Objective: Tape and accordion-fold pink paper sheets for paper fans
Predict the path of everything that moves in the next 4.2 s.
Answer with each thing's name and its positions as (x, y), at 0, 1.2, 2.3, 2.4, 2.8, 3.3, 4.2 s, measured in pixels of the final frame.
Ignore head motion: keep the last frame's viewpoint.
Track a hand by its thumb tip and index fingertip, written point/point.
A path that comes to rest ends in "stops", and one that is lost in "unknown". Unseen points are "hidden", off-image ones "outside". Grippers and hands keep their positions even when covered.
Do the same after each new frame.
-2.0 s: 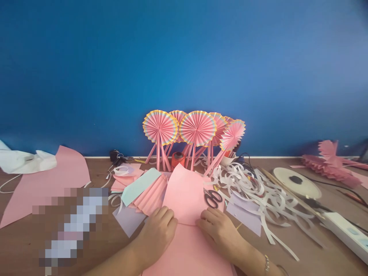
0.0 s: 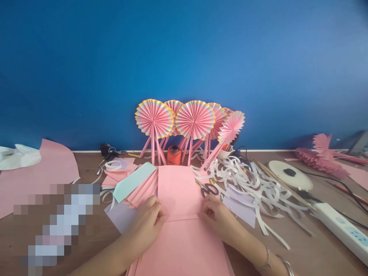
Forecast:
pink paper sheet with yellow and blue striped edges: (178, 194) (178, 194) (173, 188) (178, 190) (176, 191) (179, 193) (179, 193)
left hand: (162, 214)/(161, 222) (161, 230)/(164, 232) (157, 213)/(169, 199) (156, 214)/(171, 196) (165, 218)/(174, 212) (162, 219)/(165, 228) (161, 211)/(157, 222)
right hand: (204, 212)/(207, 220) (204, 217)/(203, 225) (203, 231)/(195, 232) (203, 235)/(197, 237) (199, 212)/(196, 219) (203, 214)/(202, 221) (204, 210)/(213, 219)

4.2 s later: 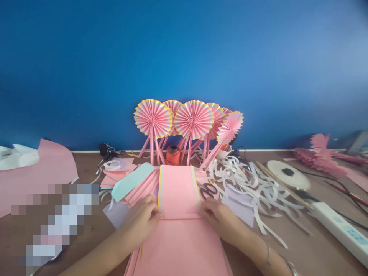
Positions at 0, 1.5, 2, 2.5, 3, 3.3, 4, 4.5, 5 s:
pink paper sheet with yellow and blue striped edges: (178, 192) (179, 192) (178, 192) (180, 191) (170, 193) (179, 193) stops
left hand: (160, 211)/(155, 222) (157, 216)/(172, 212) (164, 221)/(171, 219) (151, 215)/(154, 224) unknown
right hand: (203, 210)/(211, 219) (202, 209)/(197, 209) (199, 215)/(192, 219) (206, 214)/(207, 224) (200, 222)/(192, 223) (206, 226)/(198, 224) (205, 220)/(201, 225) (205, 214)/(200, 219) (203, 212)/(202, 217)

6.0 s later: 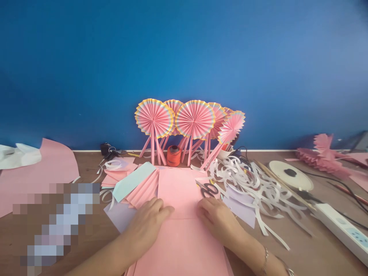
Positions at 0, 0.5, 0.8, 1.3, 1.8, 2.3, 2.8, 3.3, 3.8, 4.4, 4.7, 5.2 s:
pink paper sheet with yellow and blue striped edges: (179, 194) (179, 194) (180, 193) (174, 195) (171, 185) (172, 185) (171, 186) (156, 169) (181, 201) (180, 196) (179, 193) (179, 191)
black-handled scissors: (206, 189) (206, 189) (206, 189) (206, 189) (206, 189) (206, 189) (206, 189) (191, 186) (204, 182) stops
curled white tape backing strip: hidden hidden hidden hidden (212, 170) (214, 172) (193, 184) (164, 168) stops
left hand: (162, 215)/(171, 216) (155, 219)/(161, 226) (148, 212)/(153, 222) (175, 208)/(171, 226) (163, 204)/(167, 208) (157, 203)/(159, 210) (157, 203)/(160, 197) (140, 193)/(142, 188) (166, 217)/(180, 215) (168, 219)/(170, 229) (163, 219)/(168, 225) (160, 214)/(167, 219)
right hand: (204, 211)/(199, 214) (208, 216)/(201, 224) (207, 217)/(207, 225) (199, 227)/(189, 229) (206, 186)/(207, 185) (249, 184)/(253, 186) (195, 180)/(192, 181) (197, 198)/(188, 195) (222, 177)/(213, 184) (188, 220)/(187, 227) (196, 214)/(190, 218) (206, 211)/(195, 213)

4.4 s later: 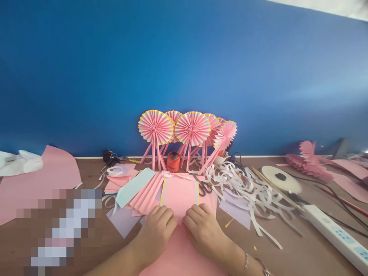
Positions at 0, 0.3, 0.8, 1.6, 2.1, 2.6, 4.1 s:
left hand: (169, 222)/(171, 232) (164, 223)/(169, 229) (161, 217)/(168, 223) (161, 209)/(162, 217) (161, 208)/(164, 215) (160, 210)/(163, 216) (164, 216)/(171, 217)
right hand: (188, 223)/(187, 229) (195, 217)/(189, 221) (205, 214)/(194, 216) (200, 217)/(199, 216) (201, 209)/(196, 214) (199, 211)/(199, 213) (203, 217)/(194, 219)

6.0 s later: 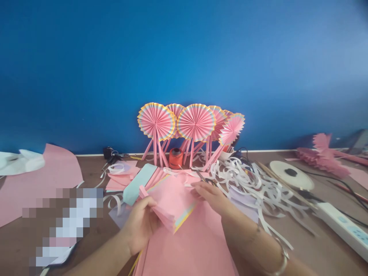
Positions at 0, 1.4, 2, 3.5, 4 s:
pink paper sheet with yellow and blue striped edges: (173, 201) (179, 186) (183, 198) stops
left hand: (159, 205)/(160, 198) (172, 197)/(179, 198) (165, 225)/(171, 230) (163, 210)/(168, 214) (159, 215)/(169, 218)
right hand: (195, 185)/(190, 186) (198, 212)/(199, 192) (206, 217)/(202, 223) (204, 208)/(202, 209) (207, 209)/(204, 213)

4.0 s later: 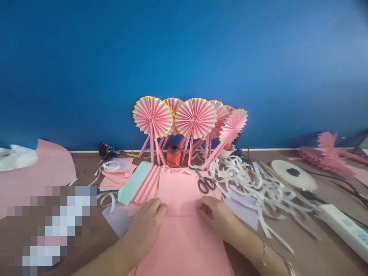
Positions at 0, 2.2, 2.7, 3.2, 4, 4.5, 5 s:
pink paper sheet with yellow and blue striped edges: (179, 195) (151, 175) hidden hidden (178, 198) stops
left hand: (155, 215)/(165, 218) (149, 196)/(152, 195) unknown
right hand: (205, 210)/(202, 214) (212, 187)/(213, 171) (210, 197)/(211, 173) (227, 180)/(225, 182) (193, 222)/(188, 222) (207, 216)/(203, 221) (206, 210)/(196, 211)

